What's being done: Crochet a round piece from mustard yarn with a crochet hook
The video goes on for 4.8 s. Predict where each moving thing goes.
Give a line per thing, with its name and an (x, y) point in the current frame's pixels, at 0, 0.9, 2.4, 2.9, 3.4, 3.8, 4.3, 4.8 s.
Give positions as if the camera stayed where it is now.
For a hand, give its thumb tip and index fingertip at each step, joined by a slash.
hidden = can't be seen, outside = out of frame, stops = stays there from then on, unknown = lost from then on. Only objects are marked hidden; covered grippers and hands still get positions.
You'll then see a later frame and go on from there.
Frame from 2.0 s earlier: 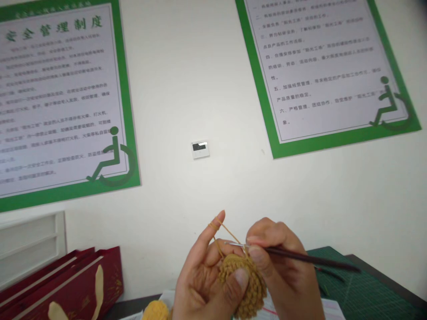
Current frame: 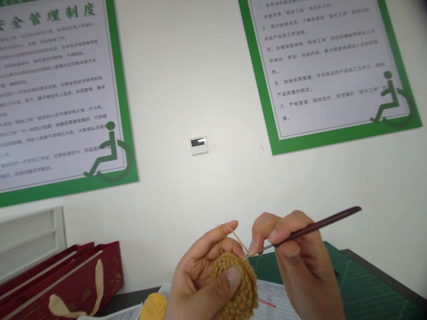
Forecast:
crochet hook with dark red handle: (304, 231) (304, 262) (295, 256) (277, 227) (274, 235) (281, 255) (271, 239) (272, 232)
round mustard crochet piece: (235, 287) hidden hidden hidden (234, 276) (229, 280) (231, 283) (236, 291)
right hand: (289, 241)/(275, 244) (261, 260)/(260, 256) (263, 248)/(255, 248) (277, 216)/(268, 239) (256, 234)/(250, 238) (248, 250)/(245, 253) (255, 241)/(248, 246) (276, 225)/(262, 242)

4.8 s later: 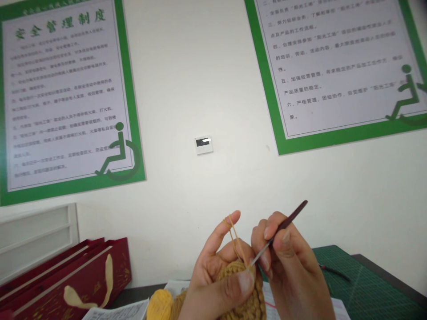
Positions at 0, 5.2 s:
crochet hook with dark red handle: (278, 234) (289, 276)
right hand: (282, 228)/(267, 244) (265, 272)/(266, 260)

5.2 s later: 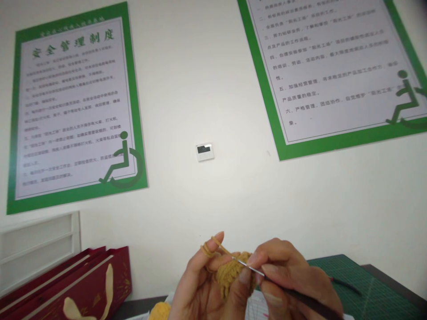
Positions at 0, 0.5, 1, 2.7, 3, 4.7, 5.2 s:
crochet hook with dark red handle: (287, 291) (269, 291) (284, 237) (269, 246) (272, 241) (275, 292) (276, 295)
round mustard crochet piece: hidden hidden (243, 283) (232, 286) (233, 292) hidden (241, 292)
right hand: (263, 286)/(264, 274) (254, 275)/(252, 281) (276, 233)/(267, 256) (266, 248)/(254, 255) (275, 238)/(260, 252) (257, 277)/(251, 278) (258, 276)/(256, 286)

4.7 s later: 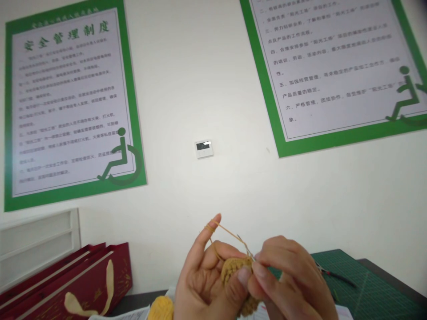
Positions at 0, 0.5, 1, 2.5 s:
crochet hook with dark red handle: (274, 286) (275, 289) (301, 251) (283, 289)
round mustard crochet piece: hidden (240, 287) (243, 296) (242, 295)
right hand: (256, 271)/(250, 272) (257, 270)/(255, 280) (297, 259)/(281, 263) (268, 270)/(264, 269)

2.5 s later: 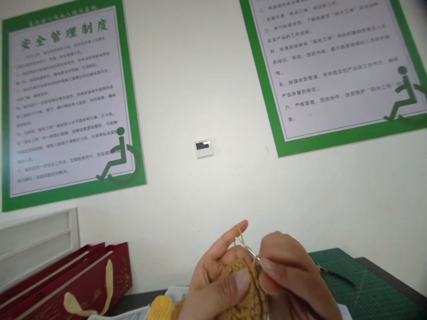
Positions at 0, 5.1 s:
crochet hook with dark red handle: (284, 286) (285, 261)
right hand: (268, 268)/(265, 266) (259, 259)/(256, 256)

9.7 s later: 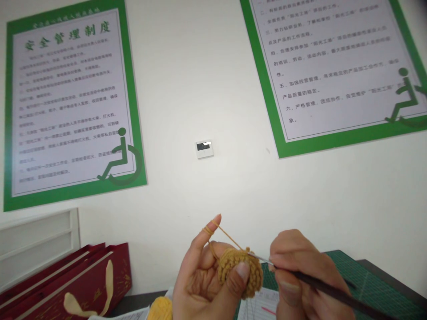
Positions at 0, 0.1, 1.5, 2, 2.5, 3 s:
crochet hook with dark red handle: (314, 283) (303, 241) (283, 256) (278, 240) (274, 251) (301, 274)
round mustard crochet piece: (240, 273) (241, 277) hidden (234, 294) (238, 289) (242, 284)
right hand: (282, 262)/(273, 262) (291, 236)/(275, 249) (273, 267)/(262, 261) (283, 239)/(270, 257) (251, 250)/(252, 252) (268, 269)/(265, 265)

